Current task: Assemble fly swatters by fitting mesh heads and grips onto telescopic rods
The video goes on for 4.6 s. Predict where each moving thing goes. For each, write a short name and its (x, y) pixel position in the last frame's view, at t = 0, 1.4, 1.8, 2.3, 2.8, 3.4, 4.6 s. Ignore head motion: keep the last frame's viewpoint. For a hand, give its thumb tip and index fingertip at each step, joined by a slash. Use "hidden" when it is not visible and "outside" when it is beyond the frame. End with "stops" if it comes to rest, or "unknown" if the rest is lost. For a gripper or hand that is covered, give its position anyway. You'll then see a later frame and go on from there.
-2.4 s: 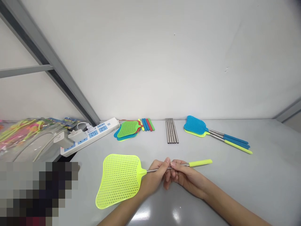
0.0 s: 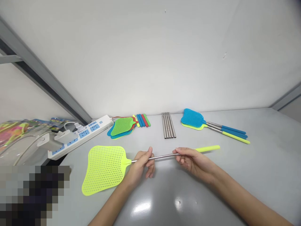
neon yellow telescopic fly swatter: (153, 158) (146, 168) (146, 167) (146, 165) (145, 163) (144, 162) (140, 161)
left hand: (152, 148)/(147, 167) (167, 157)/(166, 176) (168, 158)/(165, 176) (165, 158)/(163, 174) (164, 156)/(161, 171) (159, 153)/(159, 170) (150, 151)/(163, 165)
right hand: (177, 150)/(173, 152) (173, 160)/(176, 167) (175, 164)/(179, 165) (177, 162)/(183, 165) (177, 160)/(184, 163) (179, 160)/(185, 161) (179, 155)/(185, 157)

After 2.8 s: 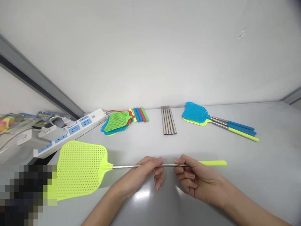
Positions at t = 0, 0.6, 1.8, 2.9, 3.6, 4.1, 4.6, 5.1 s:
neon yellow telescopic fly swatter: (140, 166) (138, 165) (134, 163) (132, 161) (132, 157) (132, 154) (132, 151) (138, 149)
left hand: (163, 157)/(158, 176) (156, 154)/(156, 174) (146, 152)/(160, 169) (141, 149)/(159, 156) (138, 145)/(154, 152) (132, 144)/(148, 150) (125, 142)/(142, 149) (126, 137)/(148, 146)
right hand: (178, 162)/(185, 165) (179, 161)/(186, 162) (180, 156)/(187, 158) (184, 150)/(192, 152) (186, 147)/(193, 148) (187, 145)/(193, 145) (187, 145)/(191, 144) (186, 141)/(189, 145)

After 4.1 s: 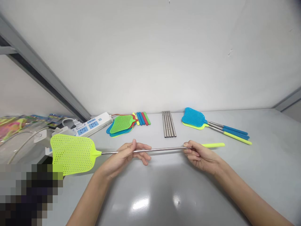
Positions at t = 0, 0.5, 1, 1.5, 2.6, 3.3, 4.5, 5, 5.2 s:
neon yellow telescopic fly swatter: (137, 151) (137, 149) (142, 148) (136, 153) (124, 158) (127, 158) (129, 153) stops
left hand: (138, 142)/(151, 149) (132, 140)/(146, 148) (132, 136)/(151, 145) (154, 148)/(162, 154) (163, 150)/(156, 164) (161, 150)/(153, 163) (156, 148)/(147, 159) (154, 148)/(146, 159) (153, 147)/(144, 159)
right hand: (186, 145)/(191, 146) (186, 145)/(189, 145) (185, 142)/(188, 145) (178, 146)/(176, 161) (171, 150)/(179, 159) (173, 150)/(181, 159) (173, 148)/(180, 157) (175, 148)/(182, 156) (176, 148)/(184, 156)

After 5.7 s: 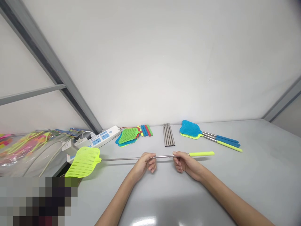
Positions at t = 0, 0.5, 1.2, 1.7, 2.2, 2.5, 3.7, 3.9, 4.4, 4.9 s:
neon yellow telescopic fly swatter: (140, 158) (136, 159) (130, 162) (129, 164) (123, 165) (121, 166) (122, 169) stops
left hand: (156, 154)/(150, 164) (157, 155)/(152, 165) (165, 157)/(160, 171) (166, 158)/(161, 173) (166, 159)/(160, 174) (165, 160)/(159, 174) (165, 160)/(160, 178) (165, 160)/(160, 178) (165, 160)/(160, 175) (165, 161)/(160, 175)
right hand: (175, 153)/(180, 163) (173, 152)/(175, 165) (167, 159)/(170, 171) (166, 160)/(171, 172) (168, 161)/(175, 171) (169, 161)/(176, 171) (170, 163)/(177, 172) stops

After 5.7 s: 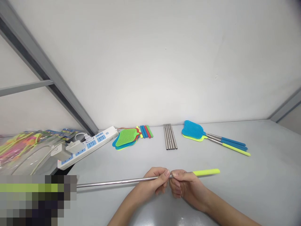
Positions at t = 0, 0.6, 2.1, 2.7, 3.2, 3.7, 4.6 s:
neon yellow telescopic fly swatter: (120, 182) (120, 185) (119, 176) (91, 143) (93, 120) (109, 124) (106, 125)
left hand: (169, 171)/(166, 188) (172, 178)/(166, 183) (166, 162)/(161, 184) (141, 134)/(127, 154) (144, 118)/(134, 132) (146, 116)/(141, 131) (157, 117)/(156, 137)
right hand: (174, 175)/(180, 186) (174, 178)/(179, 184) (174, 162)/(181, 182) (169, 132)/(186, 149) (172, 120)/(183, 133) (170, 116)/(176, 130) (167, 118)/(171, 136)

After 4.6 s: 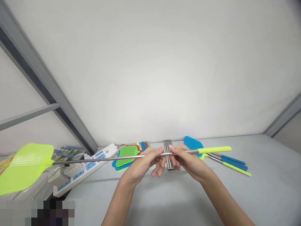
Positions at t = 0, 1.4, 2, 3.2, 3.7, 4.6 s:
neon yellow telescopic fly swatter: (115, 158) (111, 160) (113, 153) (108, 154) (111, 148) (121, 147)
left hand: (163, 147)/(163, 169) (148, 152)/(138, 173) (143, 146)/(133, 166) (133, 148)/(118, 168) (131, 141)/(122, 159) (157, 136)/(158, 141)
right hand: (172, 147)/(177, 166) (185, 146)/(203, 163) (188, 141)/(206, 156) (194, 141)/(211, 155) (185, 137)/(196, 153) (182, 137)/(186, 153)

